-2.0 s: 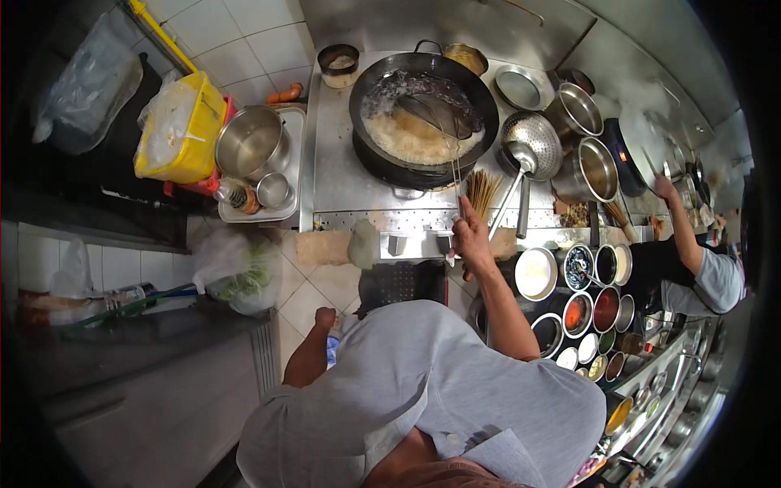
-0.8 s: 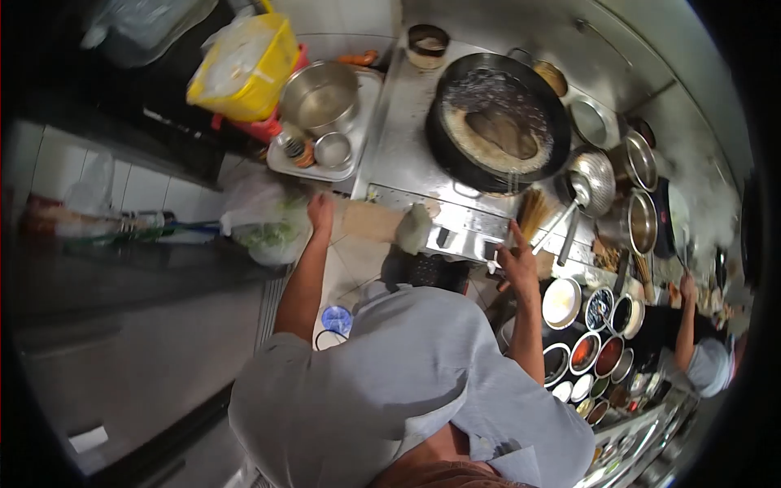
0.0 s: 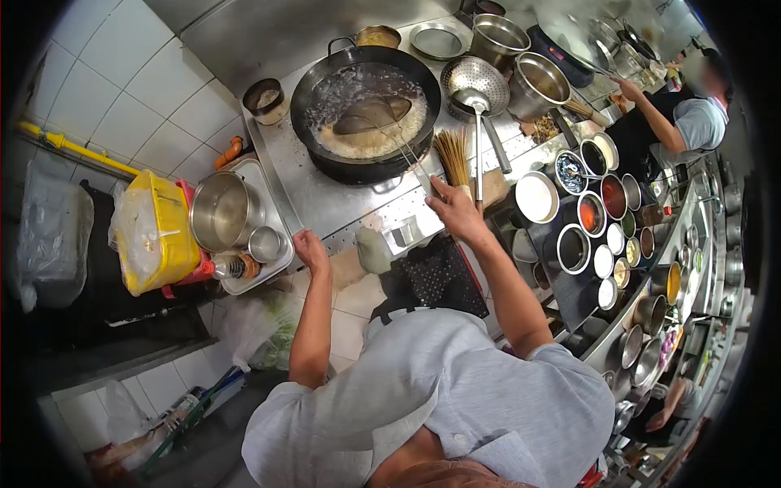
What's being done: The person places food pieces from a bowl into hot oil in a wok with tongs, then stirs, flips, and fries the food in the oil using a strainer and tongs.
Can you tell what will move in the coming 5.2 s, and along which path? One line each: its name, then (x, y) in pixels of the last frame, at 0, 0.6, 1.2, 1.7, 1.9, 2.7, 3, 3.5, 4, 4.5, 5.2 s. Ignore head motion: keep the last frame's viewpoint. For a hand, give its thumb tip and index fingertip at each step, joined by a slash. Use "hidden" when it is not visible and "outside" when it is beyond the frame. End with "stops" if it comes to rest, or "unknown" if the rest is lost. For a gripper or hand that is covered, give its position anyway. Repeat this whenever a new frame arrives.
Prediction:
steel mixing bowl: hidden hidden hidden (603, 391) (603, 391) (609, 391) (630, 342) (537, 215) (353, 180) (329, 190) (322, 189)
metal tongs: hidden hidden hidden (600, 402) (600, 402) (609, 395) (636, 357) (561, 225) (396, 110) (333, 82) (339, 77)
left hand: (306, 230)/(307, 232) (318, 250)/(320, 251) (316, 238)/(317, 239) (392, 218)/(389, 208) (560, 271)/(559, 267) (601, 380)/(600, 378) (613, 334)/(612, 333) (501, 231)/(495, 236) (348, 209)/(343, 219) (337, 223)/(335, 222) (327, 219)/(327, 222)
right hand: (431, 200)/(438, 181) (411, 224)/(424, 206) (416, 220)/(432, 202) (563, 253)/(566, 244) (614, 346)/(618, 346) (599, 408)/(597, 407) (625, 373)/(629, 370) (572, 247)/(576, 238) (437, 122)/(435, 110) (343, 70)/(345, 69) (360, 84)/(363, 75)

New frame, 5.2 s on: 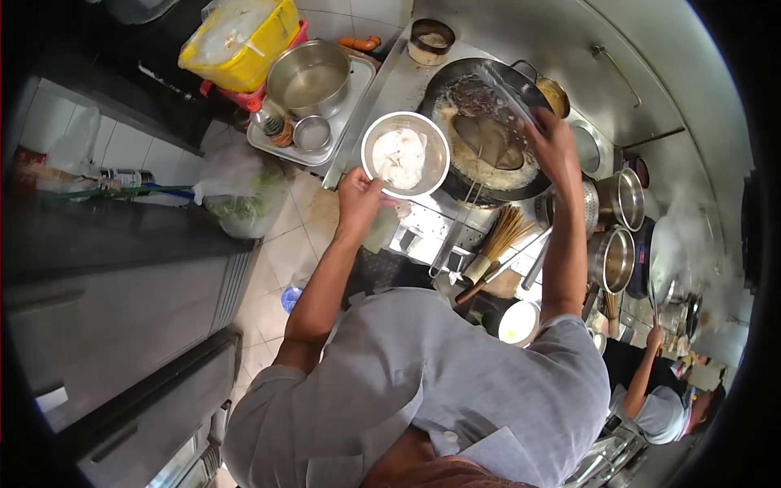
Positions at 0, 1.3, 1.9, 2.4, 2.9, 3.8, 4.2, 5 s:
steel mixing bowl: (405, 155) (418, 155) (426, 148) (442, 142) (460, 143) (442, 140) (451, 139) (441, 137)
metal tongs: (510, 98) (522, 105) (462, 143) (488, 144) (528, 122) (514, 143) (483, 157) (516, 87)
left hand: (381, 178)/(379, 179) (394, 179)/(391, 179) (401, 170)/(399, 171) (413, 165)/(410, 166) (432, 160)/(430, 160) (415, 161)/(411, 161) (423, 159)/(420, 159) (415, 159)/(414, 158)
right hand: (520, 122)/(527, 118) (534, 111)/(540, 112) (486, 163)/(494, 157) (508, 167)/(510, 154) (546, 154)/(551, 142) (528, 160)/(532, 152) (504, 177)/(507, 173) (533, 102)/(537, 100)

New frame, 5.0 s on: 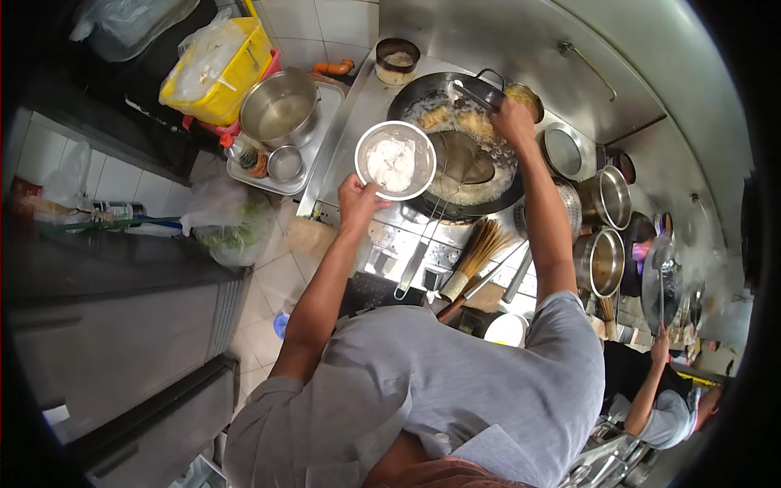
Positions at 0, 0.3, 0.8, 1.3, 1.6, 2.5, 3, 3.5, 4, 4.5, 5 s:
steel mixing bowl: (395, 160) (380, 166) (394, 157) (402, 159) (403, 162) (420, 154) (422, 164) (413, 159) (421, 161) (411, 163) (410, 160)
metal tongs: (476, 98) (493, 89) (422, 157) (451, 150) (511, 119) (445, 176) (513, 146) (525, 136) (446, 187) (514, 146) (504, 156)
left hand: (374, 183)/(373, 182) (362, 191)/(359, 191) (372, 182)/(369, 183) (381, 182)/(378, 182) (382, 183)/(378, 182) (394, 178)/(392, 179) (401, 184)/(397, 183) (390, 181)/(387, 181) (397, 182)/(394, 183) (390, 185)/(388, 183) (389, 181)/(387, 183)
right hand: (494, 111)/(499, 108) (491, 100)/(497, 103) (445, 179)/(455, 173) (472, 170)/(473, 161) (527, 139)/(536, 137) (464, 194)/(472, 192) (523, 165)/(528, 159) (533, 157)/(540, 157) (469, 209)/(475, 204) (528, 169)/(531, 163) (515, 177)/(523, 174)

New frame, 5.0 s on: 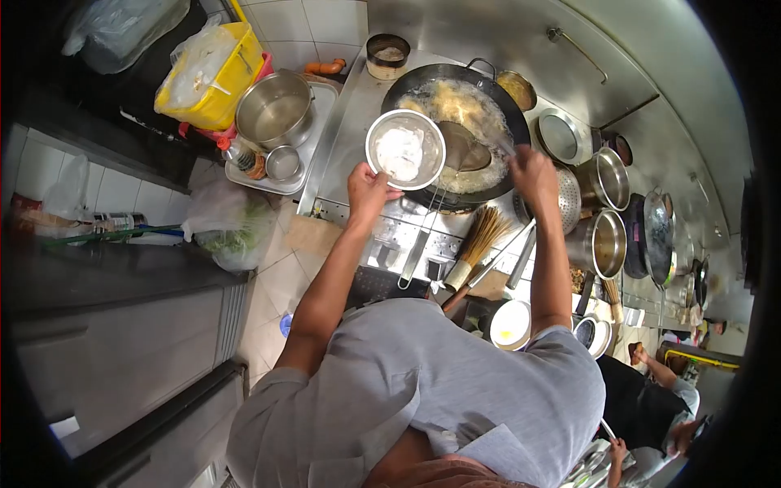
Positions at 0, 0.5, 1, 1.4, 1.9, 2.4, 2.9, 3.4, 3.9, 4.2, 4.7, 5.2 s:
steel mixing bowl: (405, 150) (413, 147) (404, 150) (394, 147) (343, 128) (328, 142) (331, 148) (361, 145) (391, 151) (389, 151) (384, 150) (405, 150)
metal tongs: (498, 140) (440, 174) (500, 103) (513, 97) (435, 149) (435, 140) (432, 88) (402, 157) (432, 143) (481, 91) (460, 120) (431, 179)
left hand: (386, 172)/(384, 173) (392, 170)/(387, 173) (385, 173)/(382, 173) (375, 171)/(371, 171) (327, 157)/(326, 160) (315, 171)/(314, 174) (317, 178)/(315, 181) (345, 172)/(343, 174) (374, 174)/(370, 176) (370, 175)/(368, 176) (365, 175)/(362, 177) (384, 173)/(380, 177)
right hand: (510, 160)/(518, 157) (466, 192)/(472, 191) (518, 122)/(521, 117) (520, 112)/(531, 114) (462, 160)/(466, 159) (464, 149)/(469, 151) (453, 88)/(460, 91) (432, 169)/(439, 162) (462, 164)/(463, 160) (499, 103)/(502, 103) (479, 137)/(485, 131) (453, 198)/(459, 194)

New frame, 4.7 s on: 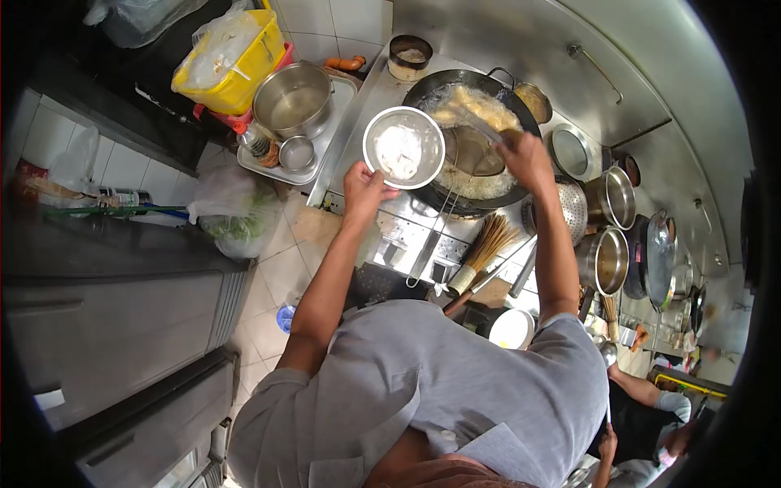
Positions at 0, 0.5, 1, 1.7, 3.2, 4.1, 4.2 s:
steel mixing bowl: (404, 148) (424, 150) (431, 151) (424, 147) (421, 146) (458, 445) (440, 469)
metal tongs: (481, 126) (447, 180) (522, 145) (469, 173) (483, 171) (466, 481) outside
left hand: (382, 171)/(380, 172) (402, 171)/(397, 174) (408, 171)/(406, 172) (402, 169)/(398, 171) (398, 168)/(394, 172) (449, 429)/(449, 423) (437, 456)/(439, 451)
right hand: (498, 144)/(504, 138) (468, 201)/(474, 198) (541, 175)/(543, 169) (494, 196)/(502, 189) (488, 201)/(496, 196) outside/(453, 487) outside

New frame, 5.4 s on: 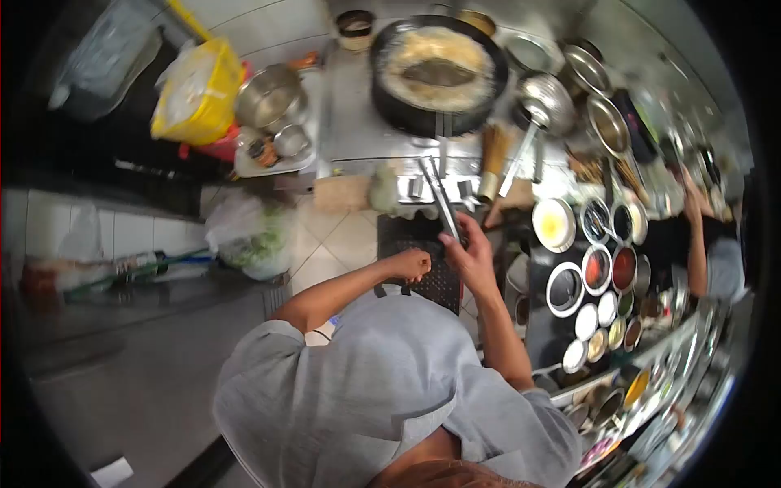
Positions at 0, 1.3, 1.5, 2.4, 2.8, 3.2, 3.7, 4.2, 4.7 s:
metal tongs: (441, 201) (510, 156) hidden hidden hidden hidden hidden hidden hidden
long-handled steel ladle: (524, 146) (524, 146) (524, 146) (523, 147) (541, 129) (467, 57) (452, 54) (465, 60) (453, 67)
left hand: (430, 270)/(428, 273) (481, 154)/(481, 169) (499, 147)/(500, 157) (431, 139)/(435, 145) (427, 139)/(433, 145) stops
right hand: (446, 237)/(450, 218) (537, 180)/(542, 175) (509, 166)/(506, 156) (493, 204)/(501, 201) (512, 186)/(518, 186) (499, 125)/(502, 99) (485, 105)/(485, 82) (490, 107)/(490, 89) (488, 113)/(485, 92)

